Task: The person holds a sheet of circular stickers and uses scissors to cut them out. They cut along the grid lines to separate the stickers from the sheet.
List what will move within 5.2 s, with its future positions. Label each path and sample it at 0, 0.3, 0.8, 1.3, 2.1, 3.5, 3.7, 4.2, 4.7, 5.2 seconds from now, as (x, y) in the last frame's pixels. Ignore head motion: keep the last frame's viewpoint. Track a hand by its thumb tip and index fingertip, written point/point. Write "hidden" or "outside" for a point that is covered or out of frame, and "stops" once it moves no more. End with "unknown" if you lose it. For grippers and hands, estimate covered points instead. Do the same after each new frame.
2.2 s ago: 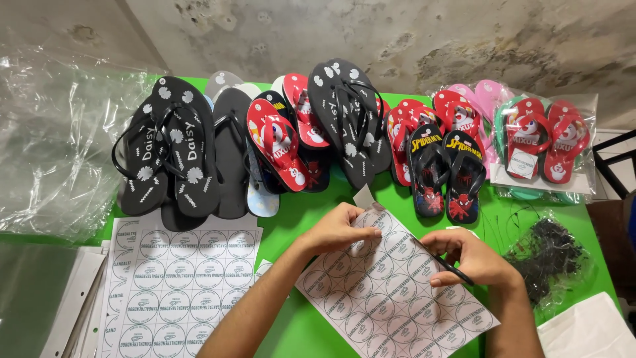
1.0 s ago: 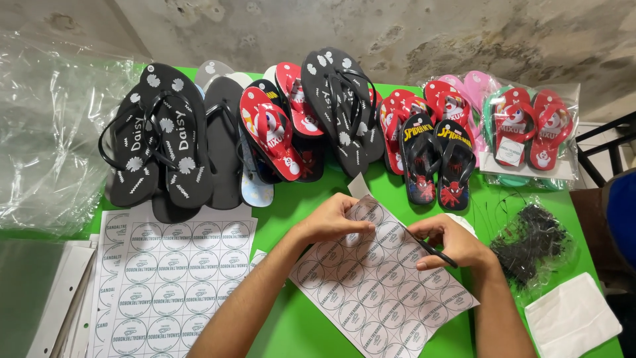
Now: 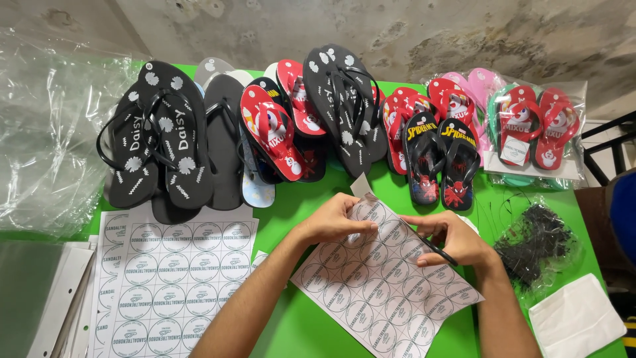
right hand: (415, 267)/(399, 220) (416, 268)/(397, 215) (410, 270)/(390, 228) (410, 268)/(393, 233) (408, 266)/(390, 229) (403, 264)/(387, 228) (404, 264)/(388, 227) (404, 264)/(387, 227) (402, 266)/(385, 227) (407, 262)/(393, 229)

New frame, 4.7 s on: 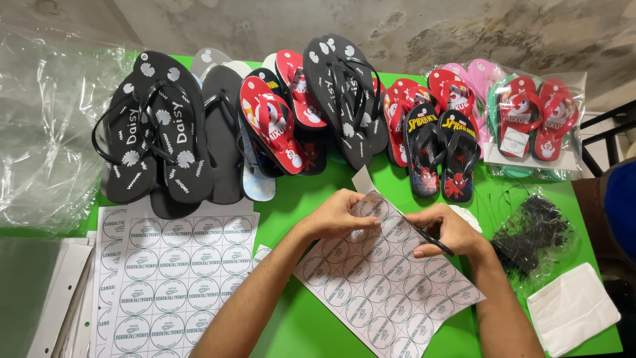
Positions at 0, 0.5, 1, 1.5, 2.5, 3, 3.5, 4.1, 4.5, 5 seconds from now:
black-handled scissors: (428, 238) (425, 237) (421, 245) (421, 242) (420, 244) (426, 246) stops

